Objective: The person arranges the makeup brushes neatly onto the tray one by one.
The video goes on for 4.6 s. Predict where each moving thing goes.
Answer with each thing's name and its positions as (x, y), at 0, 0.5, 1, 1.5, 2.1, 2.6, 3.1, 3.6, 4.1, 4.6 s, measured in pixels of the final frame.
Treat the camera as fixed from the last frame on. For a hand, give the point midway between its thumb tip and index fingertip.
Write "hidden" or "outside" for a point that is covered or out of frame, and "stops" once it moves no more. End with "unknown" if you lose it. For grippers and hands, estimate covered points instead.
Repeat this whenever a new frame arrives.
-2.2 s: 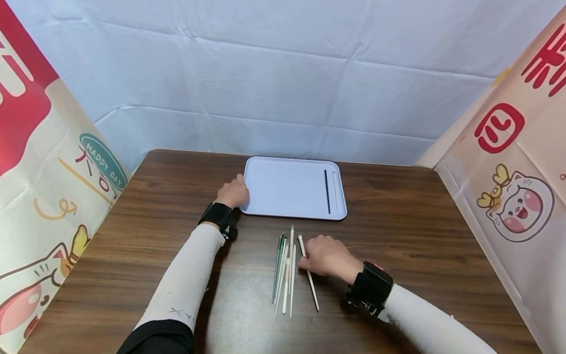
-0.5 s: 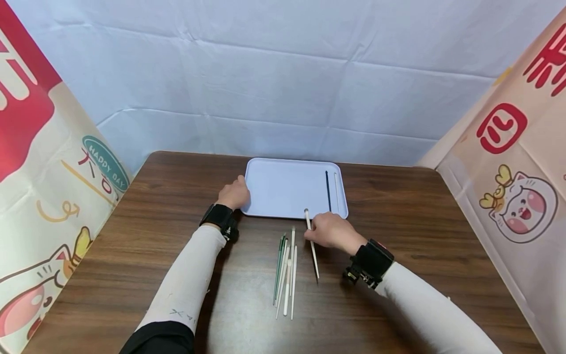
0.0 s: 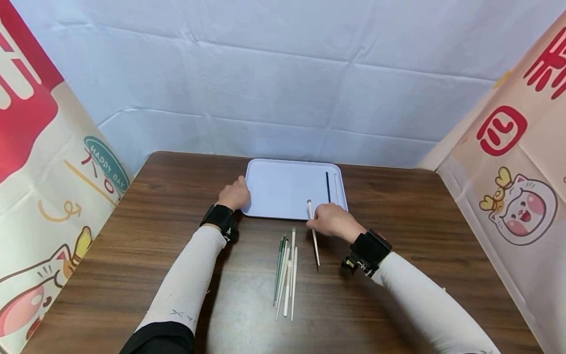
cream makeup brush with rounded pale tip: (314, 235) (315, 223) (316, 214) (318, 207) (321, 196) stops
right hand: (321, 227) (324, 214) (324, 206) (327, 198) (329, 188) stops

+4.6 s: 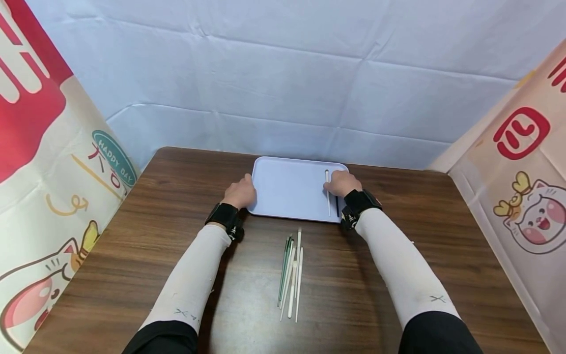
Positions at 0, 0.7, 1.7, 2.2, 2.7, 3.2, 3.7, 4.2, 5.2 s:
right hand: (338, 187) (339, 188) (332, 201) (332, 211) (333, 223) (332, 236) (327, 248) (324, 258) (312, 273)

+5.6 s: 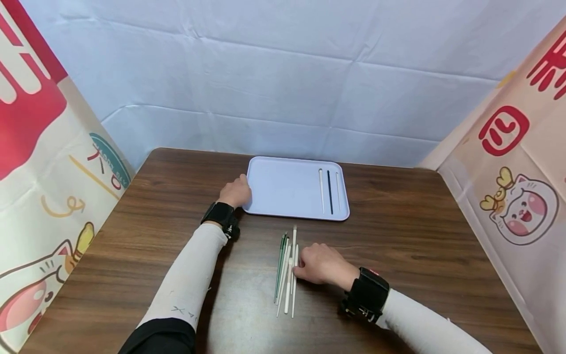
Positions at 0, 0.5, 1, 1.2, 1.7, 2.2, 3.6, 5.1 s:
slim cream makeup brush with small tip: (295, 280) (296, 280) (300, 278) (304, 277) (306, 272) (306, 266) (307, 249) (309, 211)
right hand: (308, 271) (309, 270) (310, 271) (311, 270) (314, 265) (315, 258) (315, 241) (318, 203)

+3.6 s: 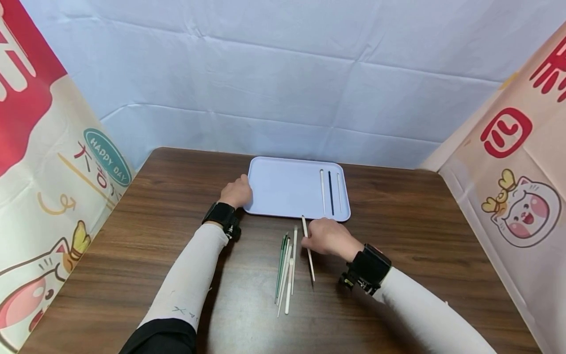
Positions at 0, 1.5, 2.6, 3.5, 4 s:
slim cream makeup brush with small tip: (309, 251) (311, 212) (314, 197) (315, 192) (316, 192)
right hand: (317, 243) (320, 204) (322, 190) (323, 184) (323, 185)

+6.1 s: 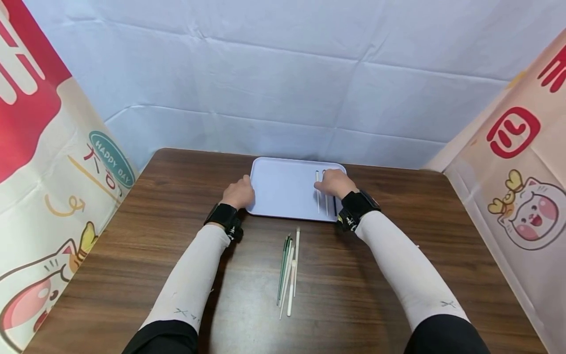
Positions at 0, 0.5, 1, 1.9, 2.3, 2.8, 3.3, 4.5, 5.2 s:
right hand: (328, 187) (328, 192) (327, 199) (323, 219) (321, 225) (319, 235) (313, 244) (306, 252) (311, 251)

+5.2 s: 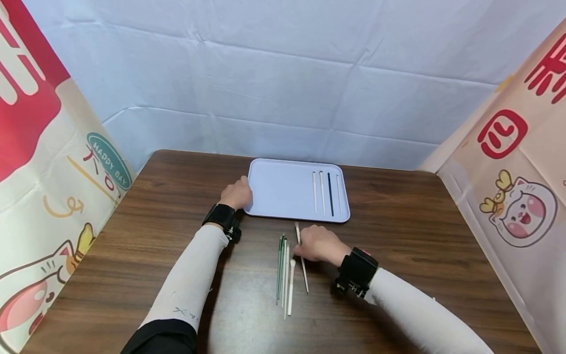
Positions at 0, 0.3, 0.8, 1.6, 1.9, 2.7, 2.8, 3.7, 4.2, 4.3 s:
cream makeup brush with gray-brown tip: (302, 258) (304, 255) (305, 249) (304, 238) (304, 233) (303, 215) (303, 214) (307, 200) (308, 194) (308, 195)
right hand: (309, 250) (310, 247) (313, 242) (312, 230) (311, 226) (312, 207) (312, 205) (315, 193) (316, 187) (316, 187)

